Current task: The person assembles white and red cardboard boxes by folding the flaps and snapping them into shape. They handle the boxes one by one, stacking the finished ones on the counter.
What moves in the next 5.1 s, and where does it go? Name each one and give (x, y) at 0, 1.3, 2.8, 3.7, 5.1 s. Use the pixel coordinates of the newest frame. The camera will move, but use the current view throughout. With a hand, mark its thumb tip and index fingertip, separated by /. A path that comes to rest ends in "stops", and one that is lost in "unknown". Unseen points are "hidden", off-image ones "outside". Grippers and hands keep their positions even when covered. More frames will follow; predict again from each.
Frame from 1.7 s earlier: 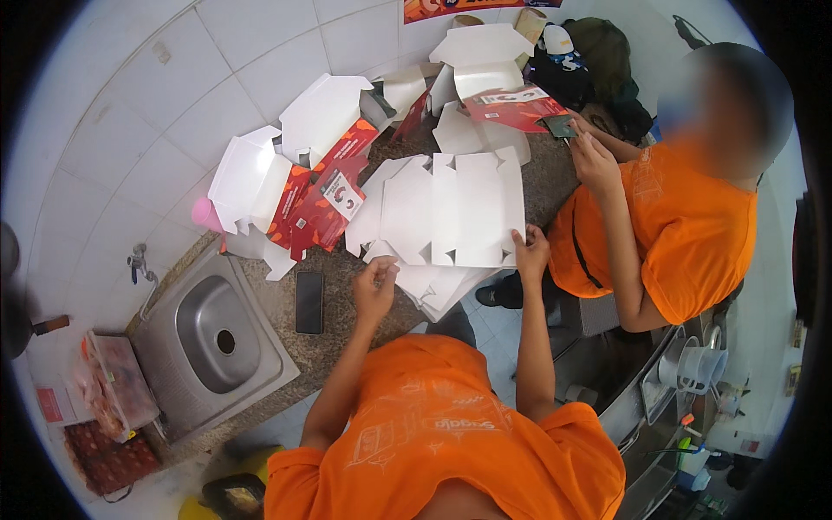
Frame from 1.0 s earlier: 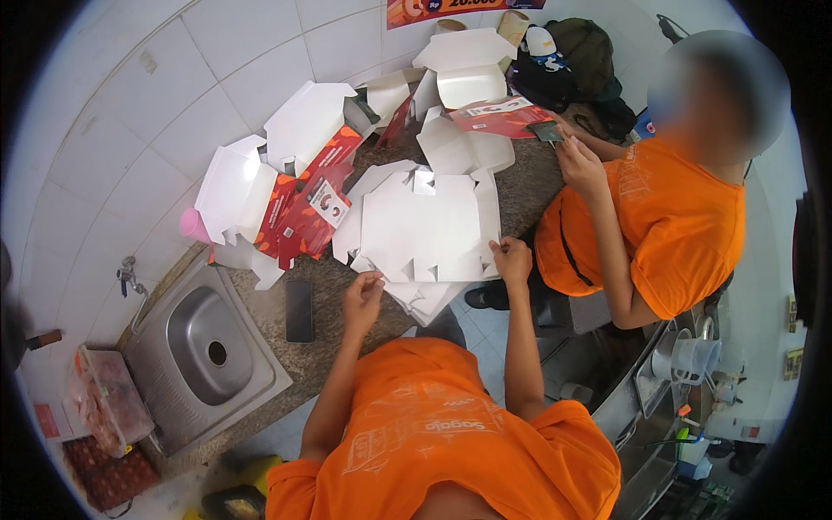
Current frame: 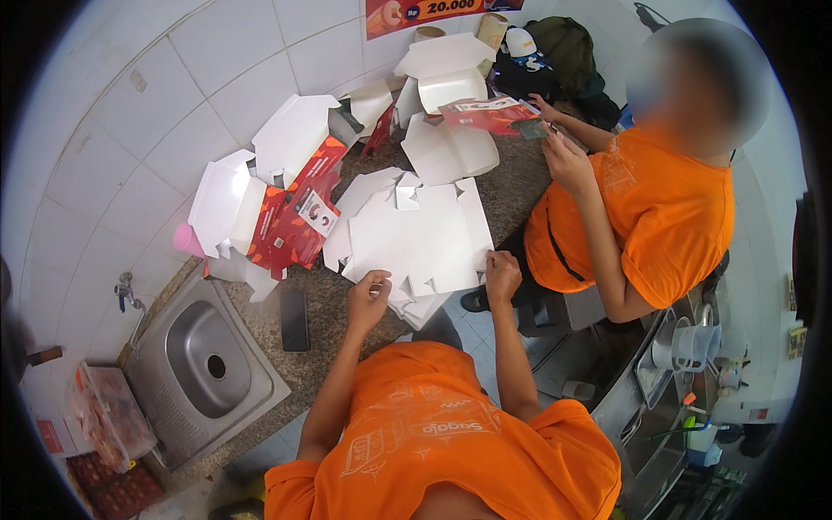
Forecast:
red and white cardboard box: (419, 239) (401, 249) (345, 251) (337, 219) (392, 298)
left hand: (389, 282)/(388, 275) (445, 257)/(444, 253) (350, 251)/(350, 241) (375, 241)/(396, 250) (387, 300)/(370, 262)
right hand: (487, 257)/(492, 255) (448, 274)/(450, 268) (412, 307)/(410, 271) (407, 284)/(406, 257) (396, 333)/(394, 304)

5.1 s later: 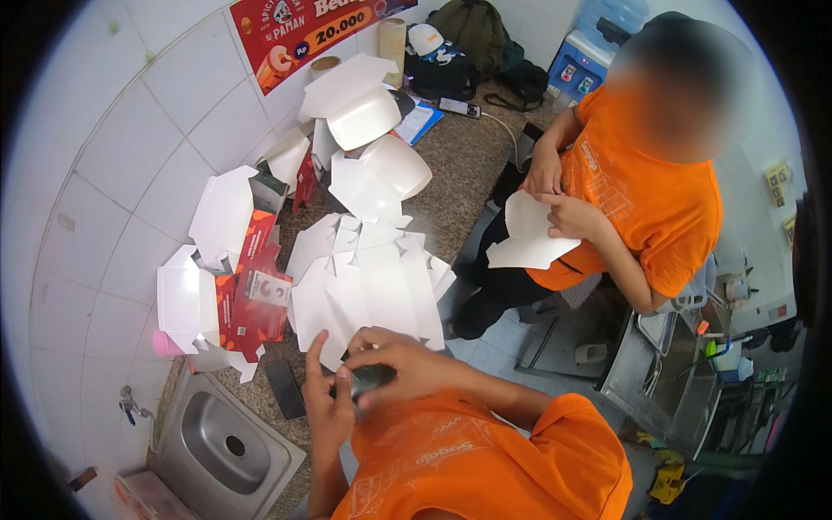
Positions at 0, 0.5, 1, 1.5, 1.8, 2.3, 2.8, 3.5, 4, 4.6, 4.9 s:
red and white cardboard box: (351, 364) (339, 328) (375, 380) (377, 380) (363, 411) (272, 335) (268, 347) (353, 347) (396, 346) (346, 351) (315, 331)
left hand: (347, 368)/(321, 334) (320, 416)/(307, 389) (365, 409)/(361, 396) (361, 387)/(376, 384) (358, 410)/(363, 406) (292, 375)/(296, 363) (277, 372)/(293, 361) (237, 421)/(255, 394) (351, 404)/(339, 372) (309, 408)/(302, 370) (316, 414)/(293, 364)
right hand: (364, 397)/(354, 370) (394, 313)/(388, 297) (379, 341)/(371, 338) (374, 371)/(360, 353) (343, 389)/(327, 390) (345, 387)/(339, 379) (332, 379)/(310, 362) (351, 352)/(354, 326) (365, 271)/(335, 293) (370, 310)/(362, 294) (370, 426)/(378, 314)

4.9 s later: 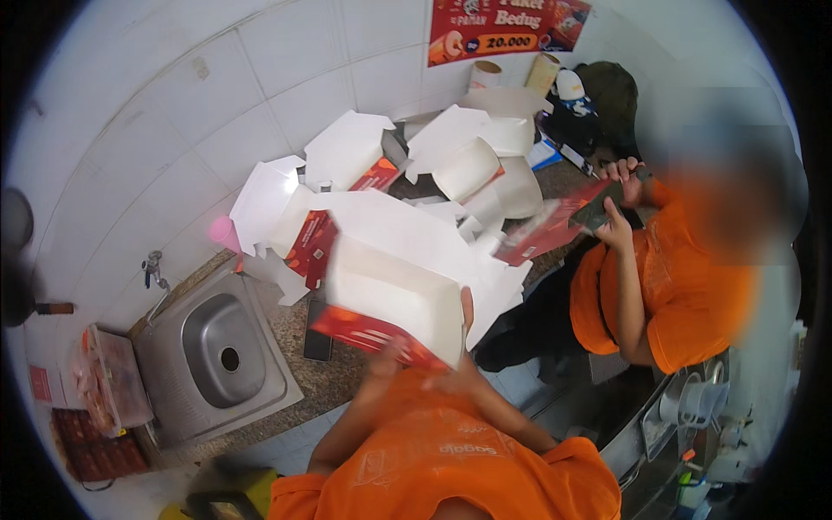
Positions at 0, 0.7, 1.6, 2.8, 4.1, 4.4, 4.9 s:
red and white cardboard box: (393, 286) (365, 246) (338, 166) stops
red and white cardboard box: hidden hidden (449, 282) (338, 279) (364, 281) (436, 350) (428, 377)
left hand: (372, 356)/(364, 303) (320, 306)/(294, 246) (405, 344)/(405, 333) (384, 335)/(373, 298) (418, 301)/(416, 287) (420, 356)/(425, 339) (413, 363)/(393, 318)
right hand: (419, 387)/(469, 292) (403, 280)/(411, 214) (428, 317)/(430, 312) (408, 378)/(388, 322) (450, 298)/(435, 279) (467, 314)/(460, 300) (433, 379)/(422, 357)

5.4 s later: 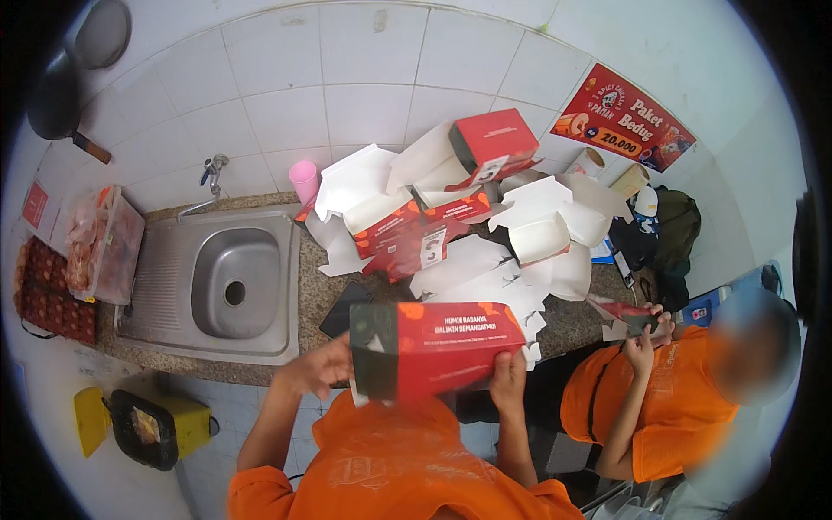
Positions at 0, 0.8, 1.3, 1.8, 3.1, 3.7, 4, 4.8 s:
red and white cardboard box: (435, 348) (430, 377) (431, 388) (388, 316) (446, 317) (426, 295) (417, 321) (434, 296)
left hand: (342, 387)/(378, 352) (408, 378)/(422, 388) (420, 381)/(431, 394) (376, 321)/(389, 323) (394, 309)/(408, 306) (407, 335)/(403, 297) (392, 337)/(400, 302) (394, 321)/(377, 268)
right hand: (499, 352)/(487, 339) (456, 341)/(455, 338) (444, 362)/(438, 344) (413, 385)/(424, 368) (450, 321)/(479, 313) (482, 320)/(480, 304) (478, 312)/(485, 296) (459, 349)/(481, 305)

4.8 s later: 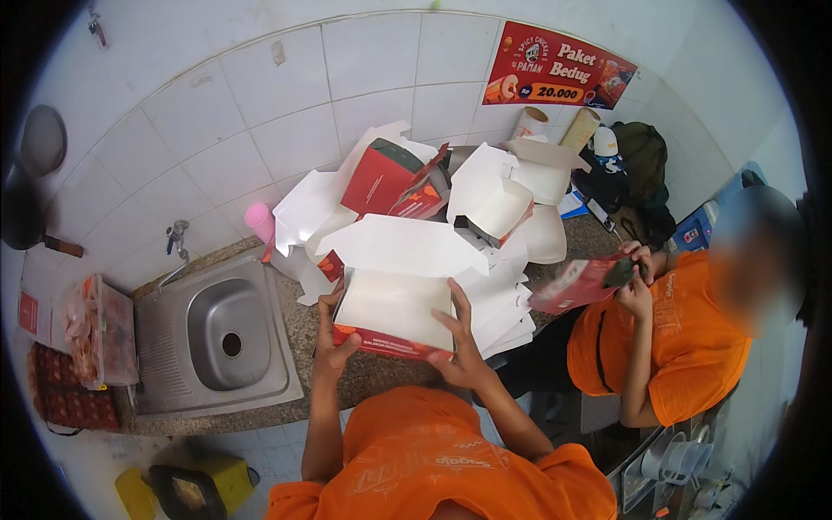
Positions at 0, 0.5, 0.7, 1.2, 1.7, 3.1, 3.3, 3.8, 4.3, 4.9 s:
red and white cardboard box: (397, 299) (459, 135) (471, 113) (503, 189) stops
red and white cardboard box: hidden hidden hidden (471, 310) (471, 301) (327, 302) (355, 291) (318, 302) (311, 319) (434, 377)
left hand: (363, 334)/(338, 287) (397, 263)/(322, 200) (391, 298)/(374, 255) (411, 354)/(412, 340) (434, 343)/(430, 329) (362, 345)/(343, 323) (315, 331)/(305, 314) (317, 312)/(325, 299) (379, 331)/(394, 322) (418, 362)/(418, 346)
right hand: (433, 344)/(443, 296) (505, 180)/(512, 162) (493, 195)/(514, 177) (445, 336)/(453, 331) (460, 307)/(470, 319) (375, 389)/(354, 341) (384, 369)/(365, 326) (375, 342)/(371, 313) (408, 331)/(413, 307) (444, 343)/(441, 335)

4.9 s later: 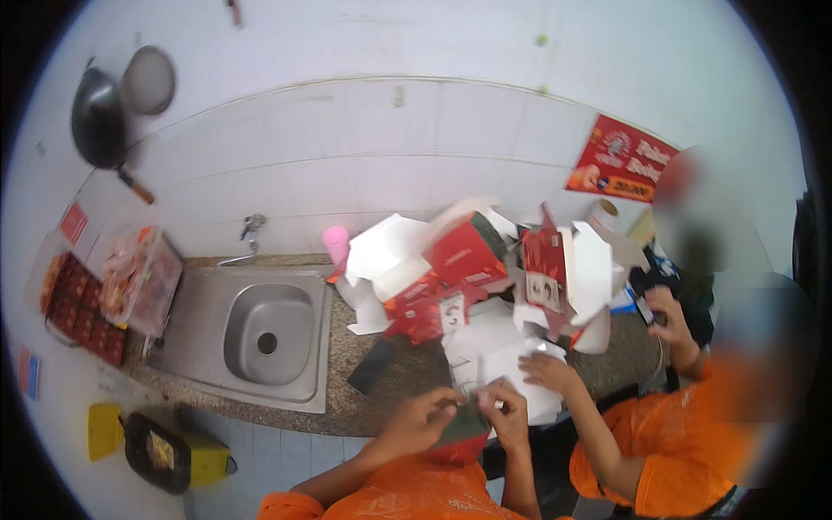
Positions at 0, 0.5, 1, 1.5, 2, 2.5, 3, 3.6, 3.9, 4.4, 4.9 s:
red and white cardboard box: (462, 426) (464, 423) (461, 394) (460, 433) (452, 430) (422, 413) (413, 344) (453, 352) (461, 406) (457, 427) (452, 365)
left hand: (452, 409)/(456, 396) (453, 402)/(457, 383) (373, 405)/(409, 368) (440, 438)/(424, 434) (446, 417)/(452, 424) (430, 411)/(429, 412) (410, 356)/(417, 355) (407, 364)/(412, 357) (406, 392)/(418, 368) (429, 425)/(432, 420) (423, 392)/(429, 372)
right hand: (480, 399)/(478, 391) (472, 404)/(479, 400) (507, 384)/(507, 371) (491, 387)/(477, 369) (466, 422)/(457, 403) (436, 386)/(425, 375) (428, 390)/(436, 372) (453, 379)/(473, 371) (471, 391)/(487, 376) (472, 414)/(474, 395) (497, 378)/(511, 361)

